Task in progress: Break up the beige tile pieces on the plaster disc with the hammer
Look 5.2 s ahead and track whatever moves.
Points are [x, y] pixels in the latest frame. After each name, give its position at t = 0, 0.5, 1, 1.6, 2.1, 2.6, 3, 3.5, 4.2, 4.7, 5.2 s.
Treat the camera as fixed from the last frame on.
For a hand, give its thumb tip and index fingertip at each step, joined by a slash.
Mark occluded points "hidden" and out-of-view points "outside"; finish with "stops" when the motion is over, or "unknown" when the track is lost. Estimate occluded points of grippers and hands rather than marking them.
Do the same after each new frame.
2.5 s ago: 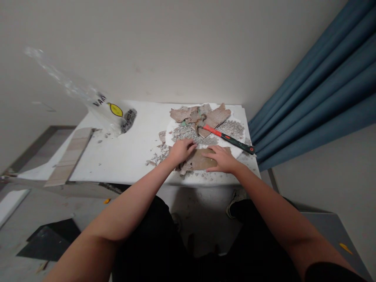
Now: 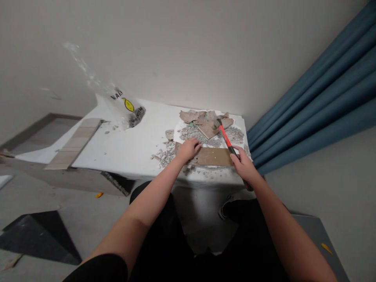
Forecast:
claw hammer with red and black handle: [230, 146] [220, 161] [220, 159] [220, 158] [219, 159] [216, 162] [217, 162] [216, 166] [221, 170] stops
left hand: [201, 146]/[200, 149] [202, 147]/[200, 149] [202, 147]/[201, 149] [202, 148]/[201, 149] [202, 148]/[201, 150] [202, 148]/[201, 150] [202, 148]/[201, 151] [200, 155]/[200, 146] [170, 157]/[169, 156] [167, 167]/[168, 164] [168, 166]/[170, 165]
right hand: [233, 154]/[232, 146] [225, 176]/[223, 158] [221, 175]/[221, 157] [222, 175]/[221, 157] [221, 176]/[220, 158] [219, 178]/[219, 160] [219, 179]/[219, 161] [219, 180]/[218, 164] [224, 183]/[225, 168] stops

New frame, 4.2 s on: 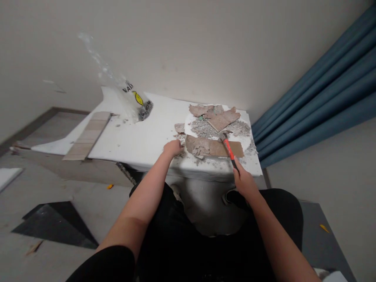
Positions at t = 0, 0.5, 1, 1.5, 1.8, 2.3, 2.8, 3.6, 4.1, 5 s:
claw hammer with red and black handle: [232, 158] [232, 158] [231, 157] [231, 158] [232, 158] [233, 159] [233, 159] [233, 158] [234, 157] [230, 149]
left hand: [181, 147]/[180, 146] [178, 157]/[179, 155] [179, 157]/[180, 156] [183, 137]/[183, 136] [210, 135]/[210, 136] [212, 136]/[211, 136] [213, 137]/[212, 137] [212, 138]/[212, 137] [213, 138]/[212, 136] [212, 139]/[211, 131]
right hand: [235, 169]/[235, 157] [233, 171]/[234, 158] [234, 171]/[234, 158] [233, 171]/[233, 158] [235, 171]/[234, 158] [236, 171]/[236, 159] [236, 172]/[236, 159] [236, 171]/[236, 159] [237, 170]/[236, 158] [236, 163]/[235, 147]

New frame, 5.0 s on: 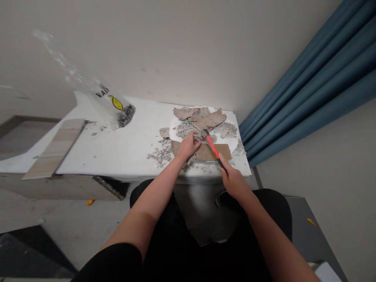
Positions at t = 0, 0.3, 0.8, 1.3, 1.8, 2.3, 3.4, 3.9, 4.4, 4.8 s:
claw hammer with red and black handle: [216, 154] [216, 154] [217, 152] [219, 154] [215, 158] [226, 161] stops
left hand: [199, 143]/[198, 135] [199, 143]/[197, 135] [199, 144]/[198, 135] [198, 144]/[197, 132] [184, 134]/[184, 127] [165, 154]/[166, 153] [173, 139]/[172, 139] [202, 141]/[201, 142] stops
right hand: [223, 168]/[221, 152] [221, 168]/[220, 152] [222, 167]/[220, 152] [221, 170]/[219, 154] [219, 172]/[217, 157] [229, 174]/[228, 161] [230, 177]/[230, 164] stops

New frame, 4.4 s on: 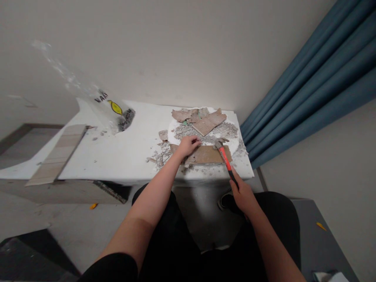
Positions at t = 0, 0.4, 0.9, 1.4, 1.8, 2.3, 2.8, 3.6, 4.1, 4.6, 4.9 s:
claw hammer with red and black handle: [228, 165] [228, 165] [217, 156] [215, 156] [220, 151] [218, 152] [217, 154] [212, 159] [219, 158] [225, 161] [225, 162]
left hand: [201, 143]/[200, 144] [201, 143]/[200, 144] [200, 145]/[199, 134] [200, 146]/[199, 135] [200, 146]/[199, 136] [200, 146]/[199, 137] [200, 146]/[200, 137] [196, 146]/[196, 134] [165, 139]/[165, 133] [167, 167]/[168, 166] [163, 155]/[163, 152]
right hand: [232, 181]/[231, 167] [231, 180]/[231, 167] [223, 171]/[220, 154] [222, 170]/[220, 153] [222, 170]/[221, 152] [221, 170]/[219, 153] [220, 171]/[218, 154] [218, 175]/[216, 159] [222, 174]/[222, 158] [228, 175]/[228, 160] [227, 175]/[228, 161]

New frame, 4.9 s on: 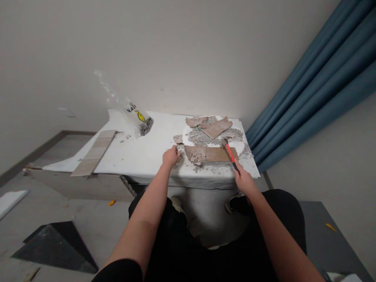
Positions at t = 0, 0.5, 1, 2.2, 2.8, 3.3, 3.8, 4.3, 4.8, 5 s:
claw hammer with red and black handle: [233, 159] [232, 158] [234, 161] [234, 159] [225, 150] [226, 151] [225, 149] [228, 150] [226, 153] [224, 154]
left hand: [178, 154]/[177, 152] [195, 141]/[192, 138] [213, 143]/[212, 146] [212, 145]/[212, 143] [212, 146]/[210, 135] stops
right hand: [234, 171]/[235, 159] [236, 172]/[236, 160] [237, 172]/[236, 162] [237, 171]/[237, 161] [231, 164]/[229, 151] stops

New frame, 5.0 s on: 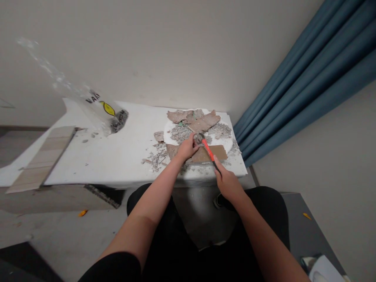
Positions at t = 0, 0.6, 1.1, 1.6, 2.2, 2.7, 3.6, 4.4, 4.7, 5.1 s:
claw hammer with red and black handle: [211, 157] [212, 156] [215, 157] [209, 160] [210, 162] [225, 163] [225, 165] [225, 165] [225, 164] [227, 161]
left hand: [198, 147]/[198, 134] [198, 147]/[198, 135] [188, 143]/[188, 131] [169, 142]/[169, 134] [156, 157]/[155, 154] [162, 162]/[164, 160] [184, 140]/[183, 138] [200, 144]/[199, 145] [200, 144]/[199, 145] [200, 145]/[200, 142]
right hand: [218, 171]/[216, 155] [218, 171]/[216, 154] [217, 172]/[215, 157] [213, 175]/[212, 160] [214, 176]/[213, 160] [228, 178]/[229, 164] [226, 179]/[227, 166] [226, 180]/[227, 167] [226, 180]/[227, 167] [229, 175]/[229, 162]

